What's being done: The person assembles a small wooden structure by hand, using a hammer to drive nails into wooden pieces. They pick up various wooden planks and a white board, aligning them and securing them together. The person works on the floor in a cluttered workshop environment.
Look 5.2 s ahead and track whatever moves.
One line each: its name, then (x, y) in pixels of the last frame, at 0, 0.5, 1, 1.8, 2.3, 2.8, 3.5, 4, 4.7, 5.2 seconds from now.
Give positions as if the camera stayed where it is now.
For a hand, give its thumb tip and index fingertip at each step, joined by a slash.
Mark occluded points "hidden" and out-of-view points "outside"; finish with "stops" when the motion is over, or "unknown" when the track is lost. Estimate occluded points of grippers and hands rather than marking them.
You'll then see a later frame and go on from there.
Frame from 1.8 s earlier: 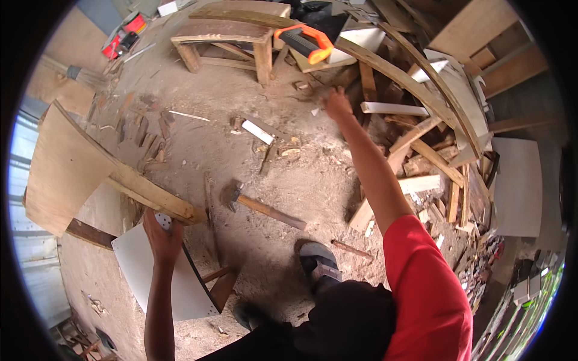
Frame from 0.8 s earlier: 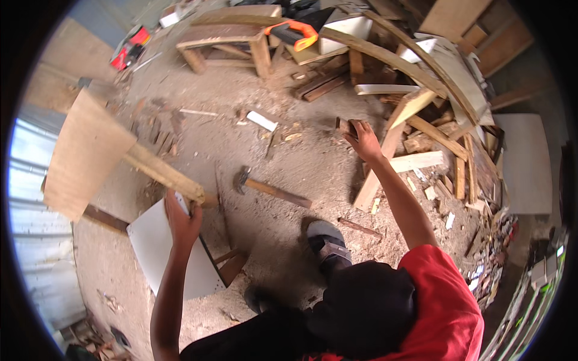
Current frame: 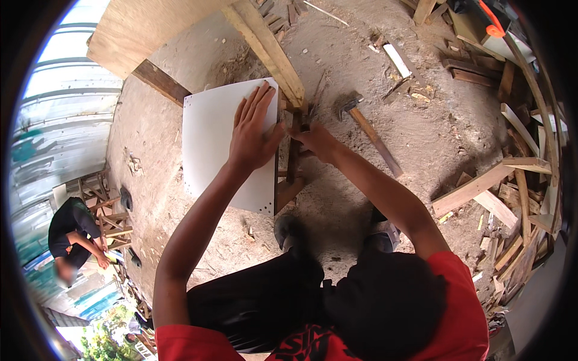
short dark brown wood block: (294, 149) (296, 147) (295, 147) (303, 145) (404, 104) (405, 129) stops
long reddish-brown plank: (471, 189) (471, 189) (471, 189) (471, 189) (471, 189) (469, 188) (406, 134) stops
short orange-brown wood block: (508, 254) (508, 254) (508, 254) (508, 254) (508, 254) (508, 254) (508, 254) (508, 254) (485, 227) (470, 143)
left hand: (280, 124)/(272, 89) (280, 124)/(272, 89) (282, 125)/(272, 89) (278, 131)/(269, 89) (299, 136)/(301, 105) (323, 115)/(333, 102) (355, 125)/(366, 112) (398, 128)/(408, 118) (400, 132)/(405, 124) (360, 120)/(364, 113)
right hand: (287, 128)/(290, 132) (287, 131)/(302, 130) (286, 132)/(301, 130) (294, 130)/(307, 127) (393, 106)/(404, 103) (483, 172)/(500, 185) (484, 187)/(492, 186) (497, 244)/(507, 257) (487, 234)/(480, 219) (464, 146)/(466, 151)

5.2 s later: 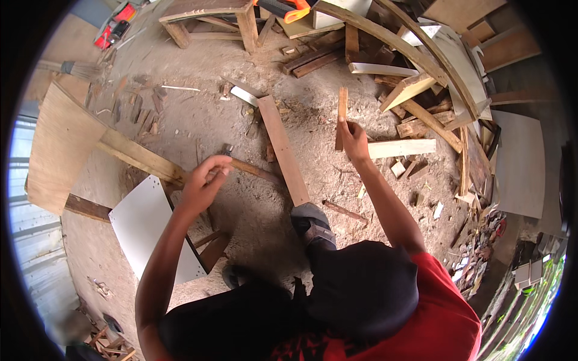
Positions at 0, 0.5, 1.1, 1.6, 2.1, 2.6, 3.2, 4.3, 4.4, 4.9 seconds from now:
short orange-brown wood block: (341, 117) (344, 105) stops
long white strip: (383, 69) (396, 72) (400, 72) (355, 104) (357, 120) stops
tan wooden plank: (433, 124) (433, 124) (433, 124) (433, 124) (433, 124) (433, 124) (433, 124) (404, 122) (403, 124) (402, 145)
left hand: (226, 169)/(229, 161) (228, 163)/(231, 156) (232, 167)/(236, 160) (223, 178)/(226, 170) (224, 182)/(227, 174) (222, 181)/(225, 172) (227, 177)/(230, 169) (263, 164)/(267, 157) (271, 154)/(274, 145) (353, 123)/(359, 115)
right hand: (338, 123)/(345, 126) (357, 81)/(348, 68) (381, 83)/(372, 67) (307, 138)/(298, 126) (358, 148)/(370, 128) (397, 109)/(406, 119) (396, 69)/(396, 76) (394, 139)/(409, 127) (391, 142)/(407, 131) (435, 178)/(447, 176)

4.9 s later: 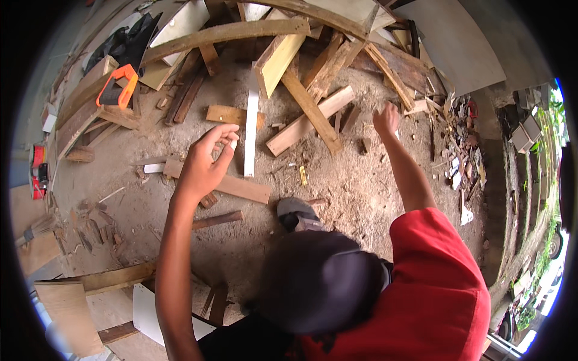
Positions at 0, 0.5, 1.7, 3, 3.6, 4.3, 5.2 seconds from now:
small wooden chair with white seat: (147, 309) (147, 309) (147, 309) (147, 309) (147, 309) (147, 309) (158, 321)
short dark brown wood block: (207, 197) (207, 197) (207, 197) (207, 197) (207, 197) (200, 235) (196, 274)
long reddish-brown plank: (221, 182) (221, 182) (221, 182) (207, 176) (202, 138) stops
narrow brown wooden batten: (390, 77) (369, 70) (366, 93) stops
short pale wood block: (415, 106) (415, 106) (385, 108) (236, 160) stops
left hand: (232, 144)/(235, 129) (246, 161)/(249, 151) (232, 164)/(232, 154) (196, 235)/(192, 222) (157, 256)/(153, 247) (151, 280)/(144, 276) (144, 269)/(141, 270)
right hand: (376, 111)/(386, 102) (375, 102)/(378, 99) (376, 131)/(377, 123) (247, 199)/(246, 181) (231, 206)/(222, 189) (214, 240)/(217, 233) (205, 287)/(212, 279)

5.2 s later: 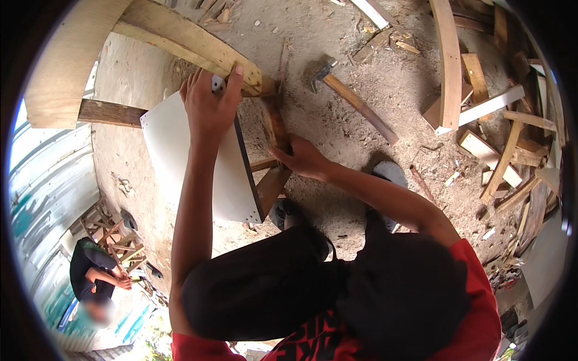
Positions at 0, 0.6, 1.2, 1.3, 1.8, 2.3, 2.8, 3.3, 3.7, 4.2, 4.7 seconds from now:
small wooden chair with white seat: (181, 144) (179, 146) (179, 151) (179, 153) (183, 150) (196, 139) (196, 139) (193, 144) (189, 141) stops
short dark brown wood block: (277, 129) (268, 129) (268, 126) (267, 126) (268, 126) (272, 115) (268, 126) (266, 125) (260, 123) (258, 117) (256, 117)
left hand: (239, 70)/(228, 67) (238, 73)/(228, 76) (240, 74)/(230, 73) (240, 74)/(229, 73) (256, 85)/(230, 68) (277, 162)/(266, 137) (266, 200)/(264, 200) (266, 209)/(263, 206) (262, 207)/(259, 204) (277, 183)/(278, 169) (268, 192)/(267, 181)
right hand: (271, 150)/(280, 146) (263, 157)/(279, 140) (262, 153)/(276, 133) (262, 153)/(276, 134) (261, 151)/(275, 137) (263, 150)/(275, 130) (261, 146)/(279, 135) (257, 145)/(276, 133) (253, 143)/(271, 132) (251, 142)/(262, 121) (247, 121)/(259, 119)

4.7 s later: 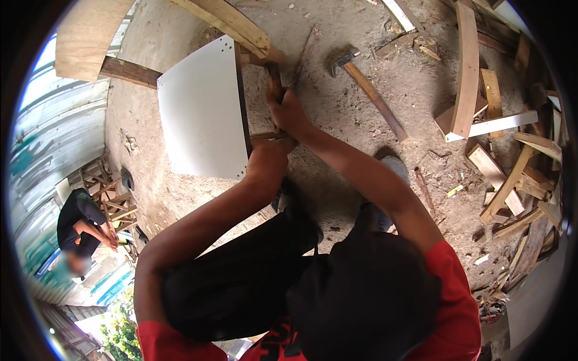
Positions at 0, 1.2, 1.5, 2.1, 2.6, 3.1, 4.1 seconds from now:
small wooden chair with white seat: (204, 99) (205, 95) (205, 95) (201, 117) (213, 116) (214, 117) (200, 112)
short dark brown wood block: (275, 90) (282, 75) (271, 93) (272, 100) (275, 98) (272, 98) (324, 98)
left hand: (271, 164)/(272, 152) (289, 121)/(293, 113) (235, 86)/(234, 75) (232, 22)/(225, 21) (233, 25)/(229, 28) (232, 26)/(228, 29) (222, 76)/(198, 58)
right hand: (266, 93)/(278, 95) (266, 92)/(277, 91) (260, 97)/(273, 96) (266, 97)/(280, 101) (268, 106)/(287, 102) (268, 109)/(286, 107) (293, 162)/(289, 120)

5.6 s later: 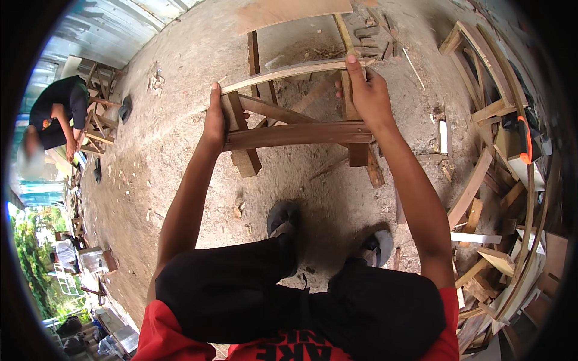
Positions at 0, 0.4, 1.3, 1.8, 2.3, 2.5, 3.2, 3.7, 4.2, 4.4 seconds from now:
small wooden chair with white seat: (294, 90) (295, 82) (299, 112) (296, 98) (281, 99) (282, 95) (250, 98) (252, 87) (310, 61) (319, 71)
left hand: (215, 83)/(244, 98) (219, 77)/(245, 94) (202, 142)/(223, 133) (172, 116)/(179, 110) (246, 122)/(272, 88) (238, 117)/(273, 86) (210, 130)/(240, 94) (214, 130)/(242, 86) (299, 108)/(337, 85) (314, 131)/(346, 103)
right hand: (348, 56)/(342, 80) (375, 46)/(340, 69) (370, 145)/(347, 138) (266, 180)/(279, 143) (301, 159)/(323, 141) (299, 141)/(324, 122) (295, 135)/(304, 111) (305, 120)/(315, 103) (359, 108)/(364, 97) (361, 116)/(368, 107)

